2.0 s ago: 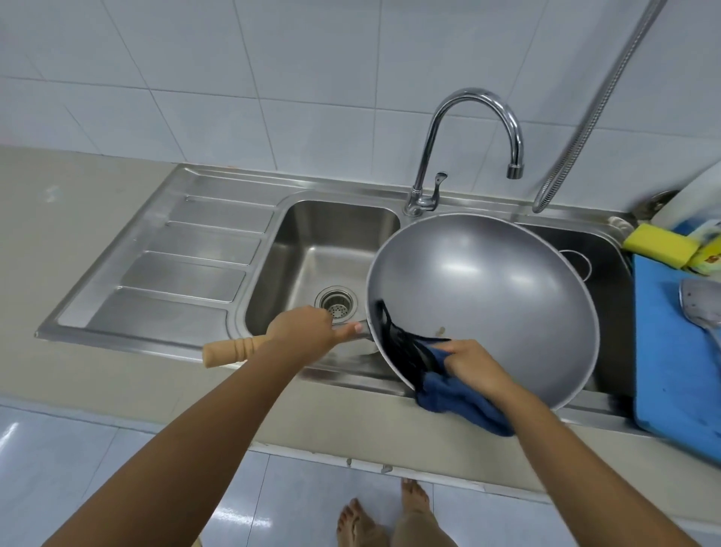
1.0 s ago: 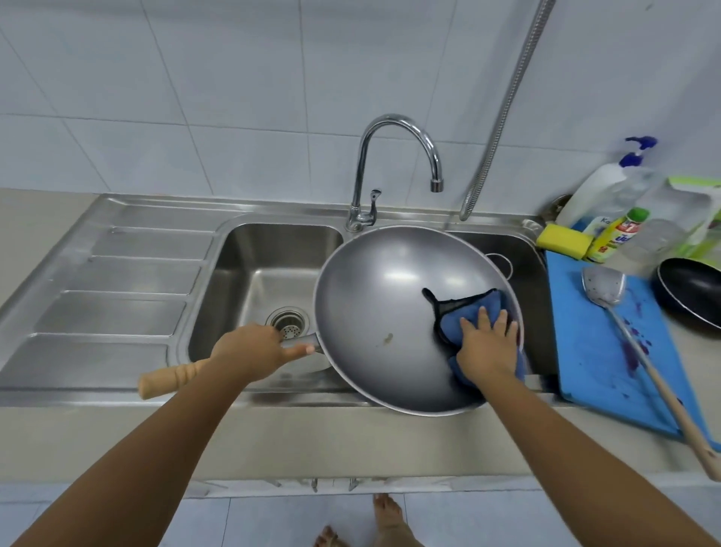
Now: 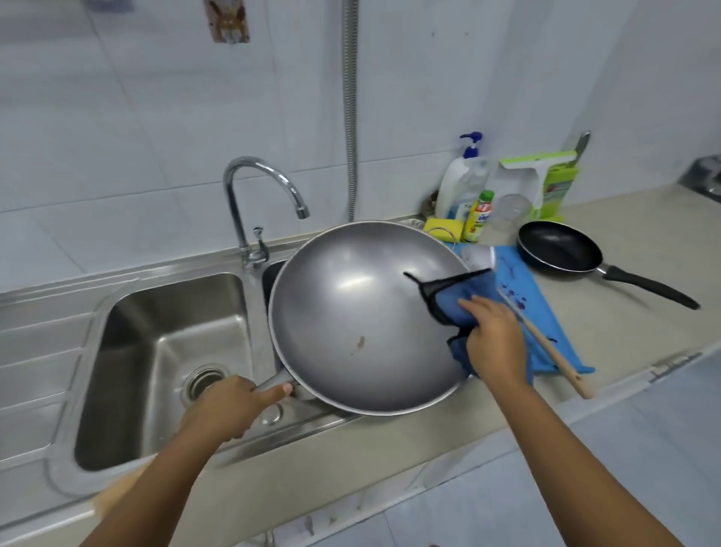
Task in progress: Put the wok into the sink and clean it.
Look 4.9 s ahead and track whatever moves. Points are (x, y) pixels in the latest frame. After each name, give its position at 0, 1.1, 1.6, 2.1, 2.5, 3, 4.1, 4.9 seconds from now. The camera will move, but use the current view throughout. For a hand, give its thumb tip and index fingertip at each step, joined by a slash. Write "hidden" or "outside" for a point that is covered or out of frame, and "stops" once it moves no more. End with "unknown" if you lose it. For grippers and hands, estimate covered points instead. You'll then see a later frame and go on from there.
steel wok with wooden handle: (372, 318) (483, 264) (551, 238) outside outside outside outside outside
blue cloth with black trim: (467, 310) (626, 328) (628, 336) stops
left hand: (290, 380)/(253, 413) (471, 324)/(437, 357) (513, 284)/(474, 310) (713, 295)/(657, 310) outside outside outside outside
right hand: (485, 335)/(465, 306) (605, 321)/(600, 312) (669, 283)/(686, 280) outside outside outside outside outside

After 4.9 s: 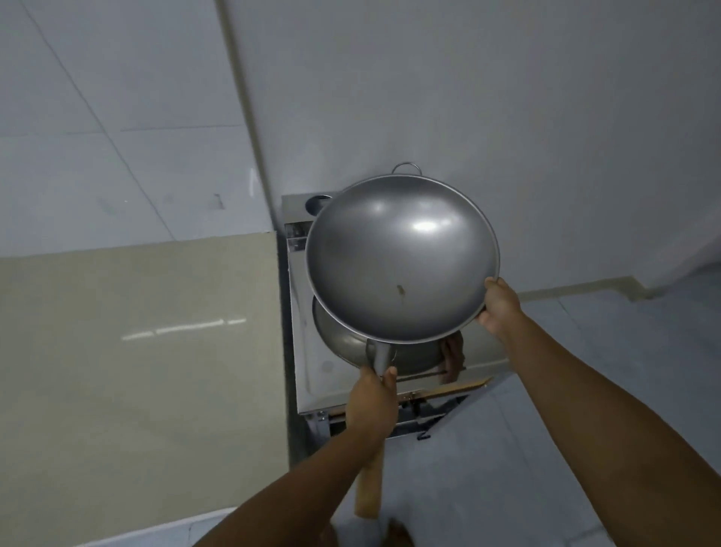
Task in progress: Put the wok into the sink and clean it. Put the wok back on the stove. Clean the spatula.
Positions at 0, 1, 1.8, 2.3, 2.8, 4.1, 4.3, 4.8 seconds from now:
left hand: (392, 366)/(383, 375) (427, 357)/(428, 360) (254, 378)/(227, 374) outside outside outside outside outside
right hand: (485, 283)/(479, 275) (465, 278)/(476, 258) (321, 342)/(322, 310) (65, 481)/(83, 439) outside outside outside outside

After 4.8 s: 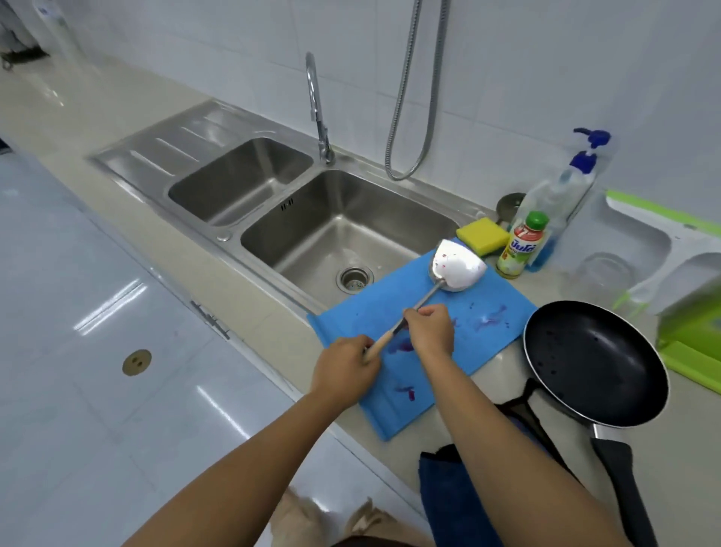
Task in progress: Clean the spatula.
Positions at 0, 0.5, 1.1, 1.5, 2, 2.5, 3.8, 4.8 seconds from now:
metal spatula with wooden handle: (403, 320) (312, 243) (330, 222) (329, 223) (321, 224) (322, 228) (327, 244) (331, 222)
chrome faucet lever: hidden hidden (306, 126) (309, 128) (313, 130) (312, 136) (323, 137) (323, 137)
left hand: (372, 353)/(374, 356) (286, 268)/(287, 265) (288, 184)/(293, 182) (318, 150)/(334, 128) (311, 146)/(323, 137) (303, 153)/(318, 131) (307, 228)/(304, 238) (314, 221)/(310, 236)
right hand: (406, 310)/(417, 314) (319, 236)/(312, 239) (324, 218)/(322, 224) (325, 219)/(319, 227) (318, 217)/(313, 228) (320, 223)/(313, 232) (332, 232)/(327, 226) (455, 237)/(490, 241)

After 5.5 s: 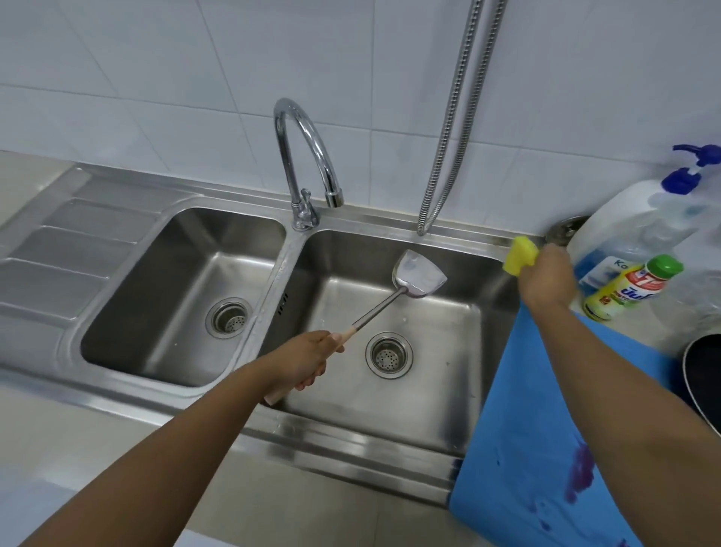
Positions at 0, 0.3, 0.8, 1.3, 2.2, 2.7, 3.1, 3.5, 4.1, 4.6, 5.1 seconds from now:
metal spatula with wooden handle: (356, 327) (324, 340) (256, 363) (243, 358) (239, 367) (252, 337) (267, 332) (252, 326) (259, 345) (254, 339) (254, 333)
yellow sponge: (522, 256) (388, 300) (329, 344) (317, 347) (330, 366) (355, 321) (367, 293) (322, 291) (335, 288) (323, 300) (326, 302)
left hand: (340, 331)/(343, 349) (311, 343)/(308, 362) (247, 362)/(241, 380) (236, 352)/(219, 367) (222, 361)/(208, 378) (230, 345)/(230, 346) (265, 318)/(236, 345) (251, 327)/(217, 348) (259, 341)/(220, 360) (247, 339)/(215, 366) (252, 331)/(216, 356)
right hand: (537, 270)/(542, 261) (403, 302)/(401, 284) (340, 353)/(333, 336) (330, 338)/(336, 343) (340, 370)/(344, 359) (371, 314)/(376, 320) (386, 292)/(388, 286) (336, 304)/(344, 283) (346, 284)/(345, 292) (333, 310)/(346, 291) (343, 321)/(339, 311)

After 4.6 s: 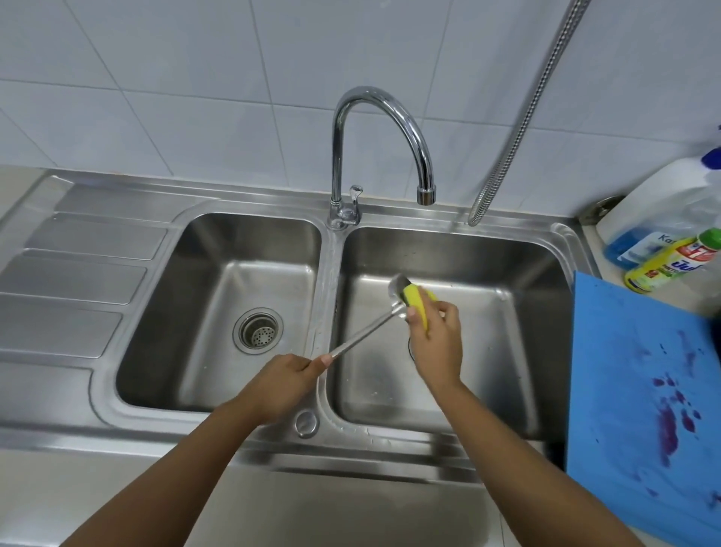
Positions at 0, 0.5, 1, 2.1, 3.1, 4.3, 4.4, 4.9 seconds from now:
metal spatula with wooden handle: (335, 353) (333, 346) (333, 357) (357, 333) (401, 326) (319, 348) (310, 346) (322, 330)
yellow sponge: (418, 303) (418, 305) (404, 284) (390, 320) (533, 290) (613, 314) stops
chrome faucet lever: (356, 200) (356, 200) (356, 200) (356, 200) (356, 200) (358, 199) (356, 198) (354, 217)
left hand: (330, 354)/(296, 387) (331, 344)/(296, 377) (330, 353)/(292, 385) (355, 330)/(335, 342) (403, 323)/(380, 330) (317, 349)/(294, 365) (312, 347)/(287, 362) (321, 328)/(301, 339)
right hand: (406, 312)/(412, 290) (414, 322)/(406, 311) (399, 288)/(395, 274) (383, 339)/(380, 314) (524, 308)/(526, 284) (343, 230)/(365, 187) (337, 225)/(358, 188) (360, 261)/(364, 224)

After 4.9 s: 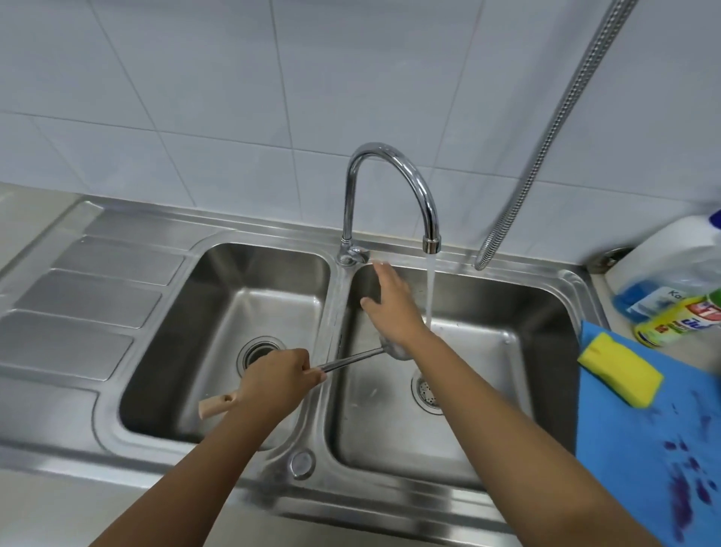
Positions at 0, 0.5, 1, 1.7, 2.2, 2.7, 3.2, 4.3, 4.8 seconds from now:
metal spatula with wooden handle: (324, 368) (360, 377) (393, 349) (336, 371) (344, 383) (319, 373) (346, 383) (627, 459) (618, 437)
chrome faucet lever: (360, 256) (360, 256) (360, 256) (360, 256) (360, 256) (369, 235) stops
left hand: (324, 365)/(303, 376) (356, 375)/(338, 381) (386, 341)/(379, 369) (333, 362)/(306, 383) (343, 372)/(318, 386) (324, 364)/(294, 382) (346, 374)/(328, 382) (618, 453)/(593, 458) (607, 436)/(575, 445)
right hand: (366, 300)/(372, 263) (419, 360)/(412, 362) (423, 318)/(417, 321) (407, 357)/(395, 370) (366, 282)/(379, 258) (350, 258)/(368, 210) (406, 364)/(415, 337) outside outside

